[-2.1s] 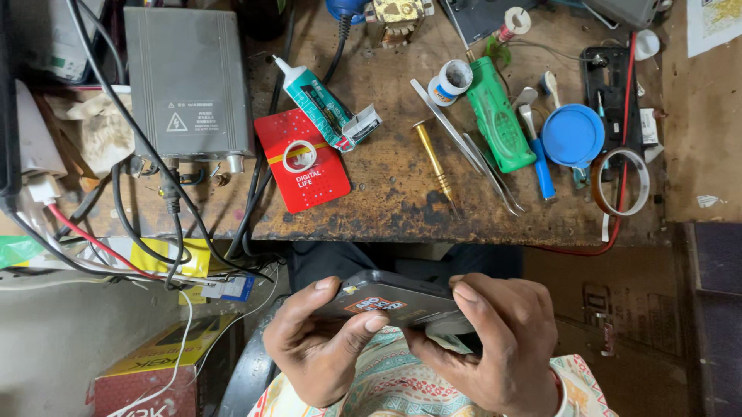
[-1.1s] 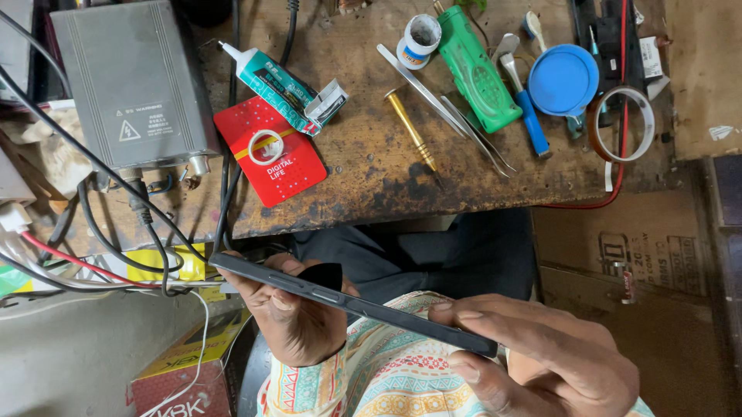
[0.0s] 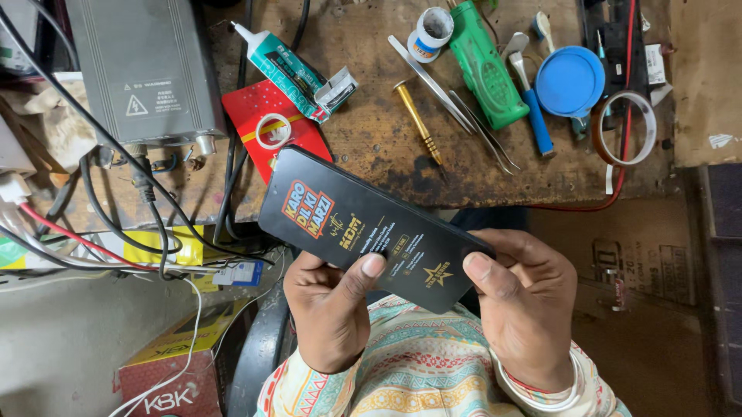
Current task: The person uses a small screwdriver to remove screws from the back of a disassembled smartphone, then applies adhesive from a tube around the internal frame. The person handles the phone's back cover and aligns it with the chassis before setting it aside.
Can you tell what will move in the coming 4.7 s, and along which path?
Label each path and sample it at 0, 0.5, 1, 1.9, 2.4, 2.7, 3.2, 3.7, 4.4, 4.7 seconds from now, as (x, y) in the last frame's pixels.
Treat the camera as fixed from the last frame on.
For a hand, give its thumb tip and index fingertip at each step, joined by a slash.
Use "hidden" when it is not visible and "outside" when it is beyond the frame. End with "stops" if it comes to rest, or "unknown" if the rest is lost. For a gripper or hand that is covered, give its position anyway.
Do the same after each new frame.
smartphone with exposed battery: (373, 229) (401, 249) (427, 225) (411, 255) (380, 262) (381, 262) (376, 264) (379, 260) (387, 253) (386, 252)
left hand: (376, 264)/(361, 241) (404, 289)/(404, 257) (401, 300)/(392, 257) (384, 290)/(340, 206) (372, 281)/(320, 215) (373, 280)/(325, 215) (371, 278)/(324, 217) (373, 275)/(330, 216) (372, 254)/(329, 200) (374, 254)/(329, 197)
right hand: (481, 263)/(476, 235) (444, 281)/(429, 235) (445, 254)/(435, 229) (423, 289)/(427, 246) (430, 302)/(455, 269) (437, 300)/(457, 268) (428, 299)/(447, 266) (432, 301)/(449, 265) (422, 264)/(424, 225) (423, 264)/(426, 225)

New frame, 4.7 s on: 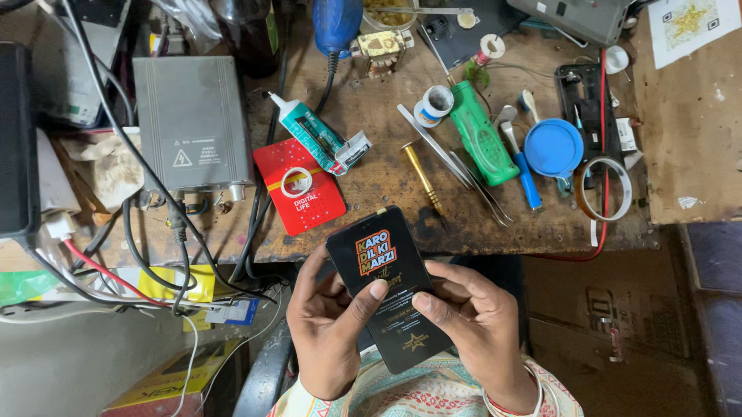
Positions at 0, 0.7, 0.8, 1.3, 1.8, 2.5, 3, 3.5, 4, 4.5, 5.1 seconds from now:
smartphone with exposed battery: (390, 288) (384, 287) (383, 288) (382, 287) (396, 285) (350, 270) (366, 261) (367, 261) (373, 266) (388, 273) (383, 275)
dark phone back cover: (466, 31) (466, 31) (466, 31) (466, 31) (466, 31) (466, 31) (466, 31) outside outside (675, 172) (577, 277)
left hand: (380, 290)/(340, 238) (379, 290)/(341, 238) (377, 291)/(340, 238) (378, 290)/(340, 237) (382, 296)/(316, 238) (334, 272)/(319, 249) (354, 261)/(331, 232) (353, 262)/(331, 233) (358, 262)/(336, 235) (371, 272)/(347, 240) (369, 273)/(341, 240)
right hand: (423, 301)/(425, 265) (421, 300)/(425, 264) (422, 300)/(424, 264) (421, 300)/(423, 265) (421, 309)/(419, 277) (530, 108)/(539, 93) (511, 25)/outside outside outside outside/(583, 148) (688, 312)/(509, 249)

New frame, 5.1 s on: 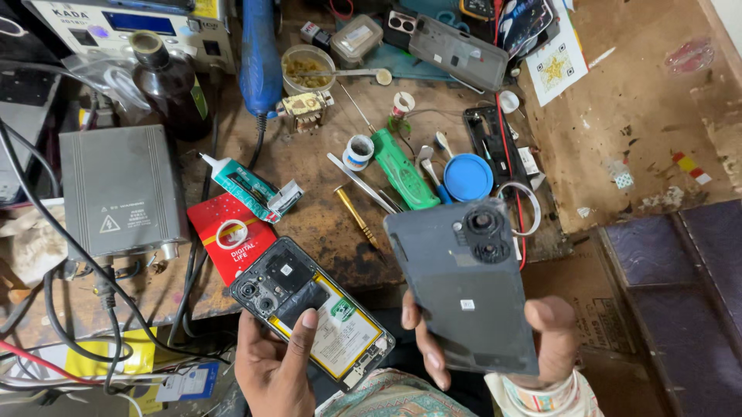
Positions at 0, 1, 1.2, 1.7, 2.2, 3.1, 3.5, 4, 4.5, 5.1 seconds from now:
smartphone with exposed battery: (312, 314) (323, 296) (325, 292) (346, 255) (413, 258) (459, 38) (459, 75) (459, 75) (459, 75) hidden
dark phone back cover: (464, 287) (382, 334) (356, 354) (370, 330) (355, 338) (348, 330) (344, 344) (326, 363) (311, 388) outside
small gold screwdriver: (357, 218) (357, 218) (357, 218) (357, 218) (357, 218) (357, 218) (357, 218) (392, 229) (366, 382) (429, 390)
left hand: (311, 316)/(283, 288) (352, 352)/(356, 325) (356, 347)/(354, 333) (368, 323)/(371, 311) (355, 324)/(359, 306) (347, 309)/(345, 291) (343, 324)/(344, 304) (321, 344)/(316, 300) (310, 366)/(306, 337) (338, 406)/(349, 385)
right hand: (540, 301)/(417, 272) (417, 347)/(412, 312) (412, 352)/(413, 320) (423, 322)/(398, 319) (447, 280)/(430, 257) (465, 43)/(491, 45) (393, 237)/(398, 220) (404, 262)/(404, 241) (367, 394)/(369, 381) (411, 382)/(402, 388)

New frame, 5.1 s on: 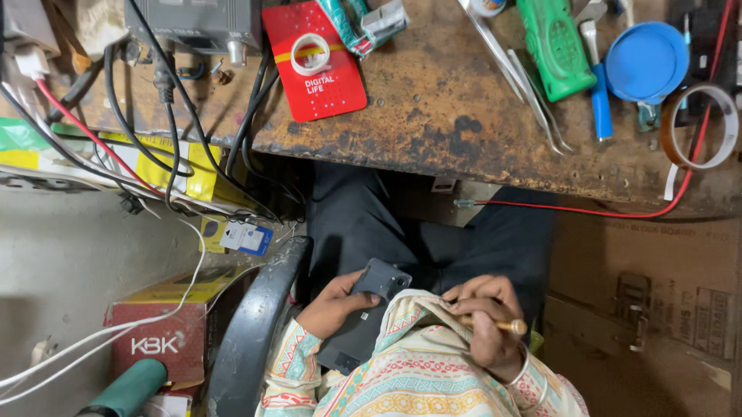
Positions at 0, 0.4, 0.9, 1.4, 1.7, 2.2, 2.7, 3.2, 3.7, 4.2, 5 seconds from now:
dark phone back cover: (362, 315) (362, 317) (364, 318) (365, 317) (364, 315) (366, 316) (366, 316) (367, 315) (366, 312) (365, 316) (432, 303)
small gold screwdriver: (493, 323) (446, 325) (449, 323) (449, 324) (457, 315) (458, 317) (457, 320) (455, 324) (445, 329) (441, 330) (491, 168)
left hand: (377, 299)/(393, 284) (375, 301)/(388, 290) (375, 302)/(390, 287) (379, 303)/(393, 289) (376, 302)/(389, 292) (380, 303)/(390, 293) (379, 305)/(391, 292) (380, 305)/(391, 295) (377, 302)/(390, 286) (372, 307)/(383, 289) (430, 297)/(430, 245)
right hand: (474, 308)/(459, 309) (427, 312)/(430, 306) (425, 312)/(428, 309) (427, 314)/(429, 308) (437, 310)/(438, 294) (438, 311)/(439, 295) (433, 320)/(438, 297) (432, 314)/(438, 298) (427, 325)/(427, 310) (420, 325)/(424, 309) (479, 170)/(479, 141)

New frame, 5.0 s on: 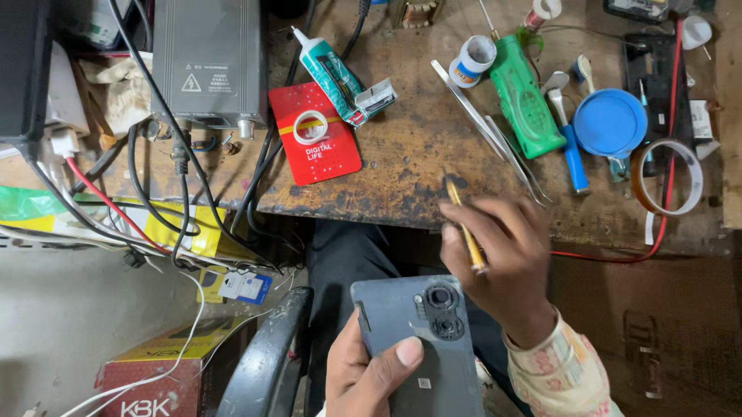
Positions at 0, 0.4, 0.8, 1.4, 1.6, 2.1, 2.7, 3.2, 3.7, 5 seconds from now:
smartphone with exposed battery: (638, 8) (638, 8) (638, 8) (638, 8) (638, 8) (638, 8) outside outside outside (356, 198)
dark phone back cover: (417, 353) (425, 333) (465, 342) (520, 297) (510, 303) (665, 324) (629, 361) (646, 310) (636, 121) (630, 111)
small gold screwdriver: (466, 226) (440, 113) stops
teal and white adhesive tube: (339, 81) (339, 81) (339, 81) (339, 81) (339, 81) (339, 81) (339, 81) (339, 81) hidden (422, 38)
left hand: (414, 347)/(414, 298) (416, 317)/(413, 278) (439, 324)/(451, 258) (473, 303)/(490, 296) (444, 273)/(487, 287) outside outside outside (566, 30)/outside (340, 207)/(343, 183)
right hand: (452, 230)/(449, 207) (517, 256)/(473, 263) (475, 395)/(484, 328) (507, 349)/(551, 315) (506, 350)/(552, 321) (727, 401)/(668, 295) (668, 379)/(617, 336) (675, 384)/(694, 324) (644, 158)/(739, 125) (425, 80)/(440, 82)

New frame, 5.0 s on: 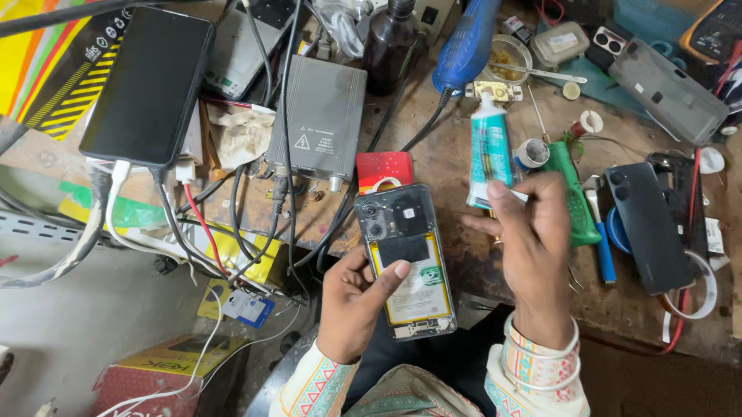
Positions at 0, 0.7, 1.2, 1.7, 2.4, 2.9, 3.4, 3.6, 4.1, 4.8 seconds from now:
smartphone with exposed battery: (406, 262) (425, 264) (423, 264) (422, 264) (424, 261) (425, 261) (423, 262) (425, 262) (420, 259) (403, 252)
teal and white adhesive tube: (490, 151) (545, 231) (519, 224) (466, 209) (426, 222) (443, 219) (479, 216) (493, 216) (489, 247) (492, 296)
left hand: (402, 271)/(403, 250) (420, 268)/(421, 253) (419, 268)/(419, 254) (416, 268)/(417, 251) (418, 267)/(418, 249) (423, 268)/(421, 256) (421, 269)/(421, 251) (422, 270)/(423, 252) (420, 268)/(420, 251) (408, 267)/(399, 248)
right hand: (494, 185)/(504, 187) (559, 246)/(558, 205) (575, 214)/(531, 195) (473, 237)/(483, 190) (438, 251)/(445, 207) (455, 241)/(464, 206) (487, 235)/(503, 204) (499, 234)/(515, 205) (501, 267)/(515, 239) (507, 318)/(519, 289)

